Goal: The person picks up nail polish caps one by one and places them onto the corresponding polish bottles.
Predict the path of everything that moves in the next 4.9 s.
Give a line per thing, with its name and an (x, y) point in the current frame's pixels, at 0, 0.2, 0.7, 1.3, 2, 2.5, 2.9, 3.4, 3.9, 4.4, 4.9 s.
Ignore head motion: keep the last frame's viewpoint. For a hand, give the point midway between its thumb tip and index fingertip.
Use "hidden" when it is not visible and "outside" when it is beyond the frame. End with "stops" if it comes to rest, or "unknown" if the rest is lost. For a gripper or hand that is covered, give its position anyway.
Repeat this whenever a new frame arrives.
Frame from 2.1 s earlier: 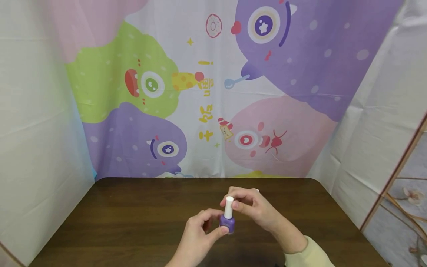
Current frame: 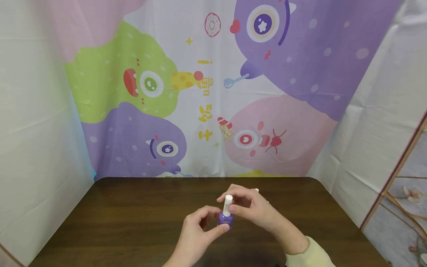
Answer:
purple nail polish bottle: (225, 220) (225, 222) (228, 226) (228, 224) (228, 221) (229, 221) (230, 224) (230, 224) (229, 223) (235, 216) (244, 209)
white nail polish cap: (228, 205) (227, 206) (230, 209) (231, 207) (231, 206) (231, 207) (233, 208) (233, 207) (231, 206) (237, 202) (245, 197)
left hand: (224, 216) (225, 216) (226, 218) (227, 217) (227, 216) (228, 216) (229, 218) (229, 218) (229, 217) (224, 209) (204, 205)
right hand: (221, 202) (221, 201) (224, 204) (225, 202) (224, 201) (225, 200) (226, 200) (227, 200) (226, 199) (232, 196) (238, 191)

